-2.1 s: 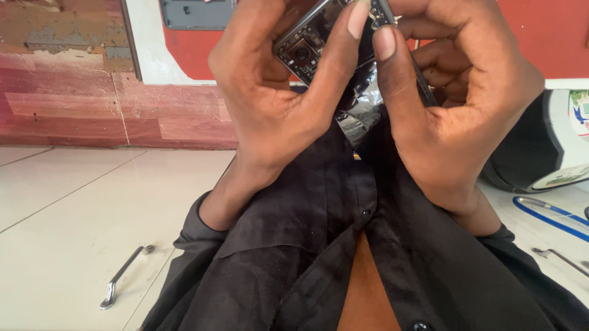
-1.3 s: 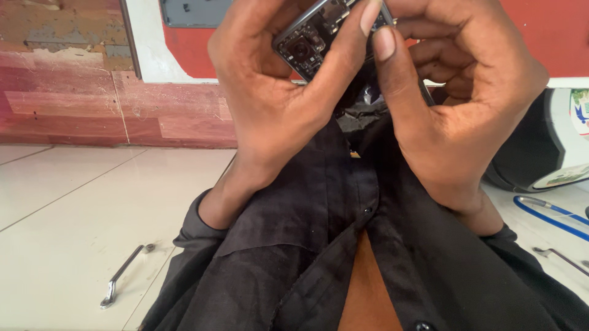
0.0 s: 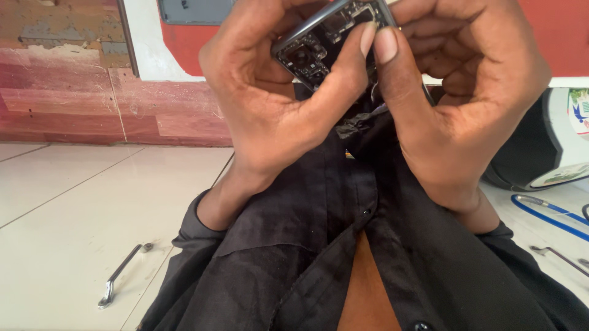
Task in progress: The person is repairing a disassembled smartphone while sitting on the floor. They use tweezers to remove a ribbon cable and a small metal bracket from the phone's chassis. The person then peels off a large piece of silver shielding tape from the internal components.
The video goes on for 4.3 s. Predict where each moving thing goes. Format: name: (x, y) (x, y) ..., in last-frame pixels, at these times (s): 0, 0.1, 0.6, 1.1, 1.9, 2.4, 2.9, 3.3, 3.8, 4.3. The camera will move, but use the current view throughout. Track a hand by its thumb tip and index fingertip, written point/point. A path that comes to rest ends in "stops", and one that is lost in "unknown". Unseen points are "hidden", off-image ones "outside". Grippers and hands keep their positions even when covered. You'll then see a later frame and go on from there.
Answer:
disassembled smartphone chassis: (359, 66) (359, 66) (360, 64) (356, 62) (347, 78) (347, 79) (350, 85) (354, 88) stops
left hand: (361, 36)/(340, 14) (363, 42)/(341, 18) (373, 44)/(349, 22) (355, 23)/(332, 5) (360, 27)/(329, 5) (357, 26)/(335, 9) (369, 48)/(347, 11) (371, 51)/(351, 17) (376, 49)/(356, 17) (378, 50)/(358, 14)
right hand: (393, 47)/(402, 41) (395, 47)/(403, 43) (396, 49)/(405, 42) (381, 52)/(390, 24) (378, 41)/(383, 2) (379, 49)/(385, 11) (397, 49)/(398, 29) (398, 51)/(400, 39) stops

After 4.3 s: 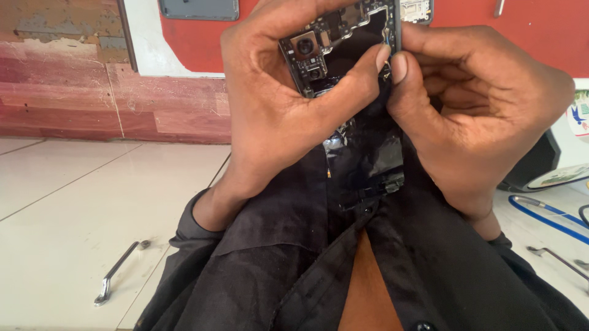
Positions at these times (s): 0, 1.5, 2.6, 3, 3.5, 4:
left hand: (381, 55)/(361, 19) (377, 48)/(362, 30) (391, 39)/(383, 35) (375, 37)/(361, 26) (372, 44)/(353, 22) (370, 42)/(360, 29)
right hand: (401, 57)/(406, 43) (398, 54)/(400, 34) (422, 54)/(420, 31) (401, 57)/(413, 36) (401, 60)/(409, 35) (398, 68)/(406, 45)

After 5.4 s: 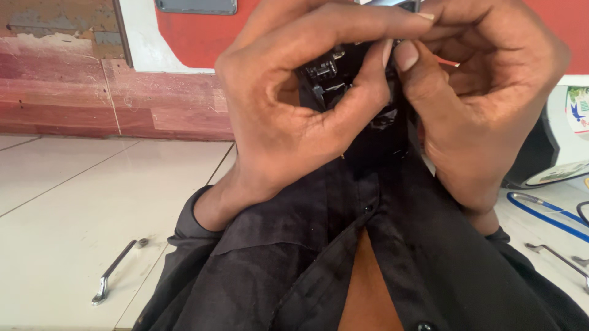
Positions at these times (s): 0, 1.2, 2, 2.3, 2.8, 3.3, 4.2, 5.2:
disassembled smartphone chassis: (366, 83) (363, 83) (358, 83) (358, 83) (357, 78) (362, 71) (350, 52) (346, 55)
left hand: (388, 46)/(402, 36) (385, 55)/(390, 47) (367, 72)/(372, 52) (372, 70)/(373, 55) (375, 63)/(378, 47) outside outside (365, 1)/outside
right hand: (402, 39)/(413, 38) (404, 47)/(418, 38) (401, 58)/(412, 48) (404, 63)/(412, 50) (399, 50)/(408, 43) (398, 15)/outside (390, 15)/outside (384, 21)/outside

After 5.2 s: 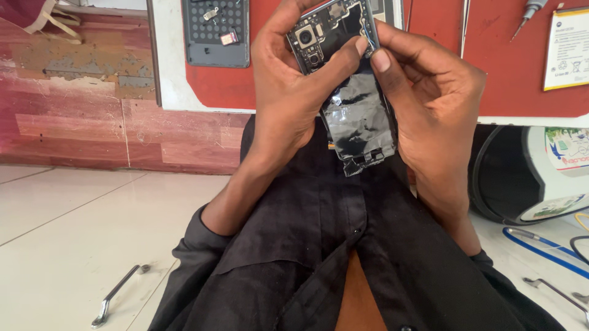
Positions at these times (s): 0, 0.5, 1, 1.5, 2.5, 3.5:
disassembled smartphone chassis: (348, 79) (347, 79) (348, 81) (347, 82) (351, 83) (355, 89)
left hand: (361, 41)/(344, 16) (363, 45)/(347, 22) (365, 47)/(348, 24) (362, 49)/(346, 26) (363, 49)/(342, 12) (336, 59)/(362, 45)
right hand: (375, 55)/(374, 26) (374, 58)/(375, 26) (375, 60)/(377, 28) (374, 63)/(377, 31) (384, 63)/(384, 30) (388, 73)/(392, 37)

